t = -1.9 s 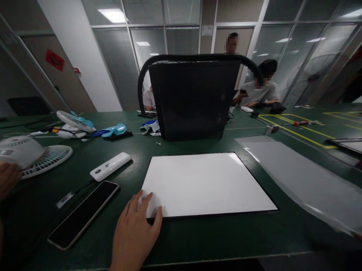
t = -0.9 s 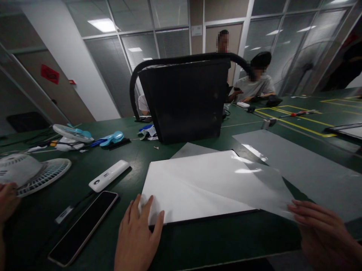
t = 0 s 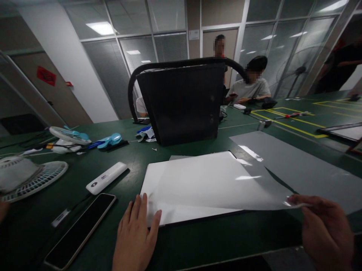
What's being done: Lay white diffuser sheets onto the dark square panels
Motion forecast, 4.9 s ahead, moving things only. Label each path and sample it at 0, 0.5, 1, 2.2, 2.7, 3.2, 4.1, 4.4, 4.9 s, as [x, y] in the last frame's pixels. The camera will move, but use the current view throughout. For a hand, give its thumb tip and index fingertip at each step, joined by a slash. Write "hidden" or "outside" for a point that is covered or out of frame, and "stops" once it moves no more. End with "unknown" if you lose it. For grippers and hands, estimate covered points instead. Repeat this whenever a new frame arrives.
clear glossy film sheet: [213, 187] [204, 187] [197, 187] [197, 187] [197, 187] hidden hidden hidden hidden
frosted diffuser sheet: [294, 166] [294, 166] [294, 166] [294, 166] hidden hidden [199, 186] stops
left hand: [156, 213]/[145, 197] [151, 213]/[149, 205] [152, 216]/[149, 207] [153, 216]/[151, 205] [153, 215]/[150, 204] [151, 216]/[147, 204] [145, 214]/[144, 207] [149, 217]/[148, 209] [154, 217]/[151, 205]

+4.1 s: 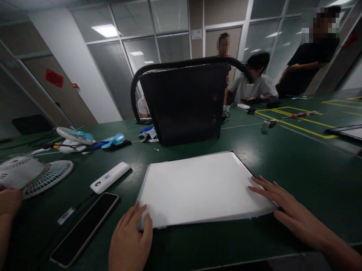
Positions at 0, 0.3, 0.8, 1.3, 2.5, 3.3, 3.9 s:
left hand: [147, 214]/[146, 207] [150, 217]/[149, 209] [155, 218]/[152, 205] [159, 219]/[155, 204] [155, 218]/[153, 207] [155, 219]/[154, 207] [152, 215]/[143, 203]
right hand: [267, 208]/[251, 189] [257, 205]/[250, 182] [255, 205]/[248, 184] [255, 204]/[249, 184] [254, 204]/[247, 184] [255, 204]/[250, 184] [264, 199]/[266, 192]

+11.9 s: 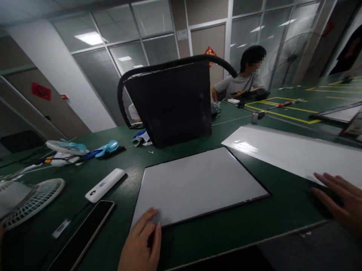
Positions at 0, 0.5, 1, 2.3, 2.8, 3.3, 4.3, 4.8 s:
opaque white sheet: [294, 153] [294, 153] [294, 153] [294, 153] [294, 153] [294, 153] [294, 153] [242, 163]
clear glossy film sheet: hidden hidden [283, 167] [196, 183] [195, 183] hidden hidden hidden
frosted diffuser sheet: hidden hidden [312, 151] [312, 151] [268, 158] [245, 162] [195, 185] [195, 184]
left hand: [159, 225]/[162, 218] [159, 226]/[161, 216] [156, 227]/[158, 222] [158, 226]/[156, 216] [159, 226]/[156, 212] [156, 226]/[149, 210] [155, 228]/[157, 218] [154, 228]/[156, 218]

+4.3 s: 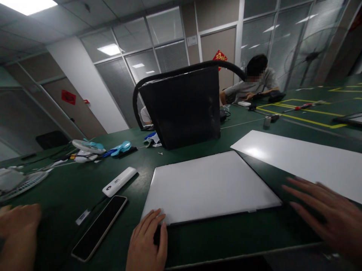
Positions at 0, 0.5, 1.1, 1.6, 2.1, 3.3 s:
opaque white sheet: [300, 159] [249, 168] [226, 172] [206, 184] [204, 189] [205, 187]
left hand: [164, 224]/[166, 215] [163, 225]/[165, 216] [160, 225]/[155, 210] [161, 222]/[161, 212] [162, 222]/[161, 209] [166, 220]/[161, 205]

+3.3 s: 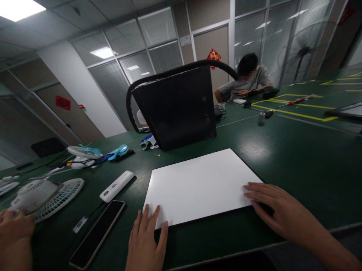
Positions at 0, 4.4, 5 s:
dark rectangular panel: [201, 187] [188, 196] [201, 194]
opaque white sheet: [201, 187] [289, 150] hidden
left hand: [163, 223]/[159, 208] [175, 221]/[182, 221] [169, 231]/[170, 207]

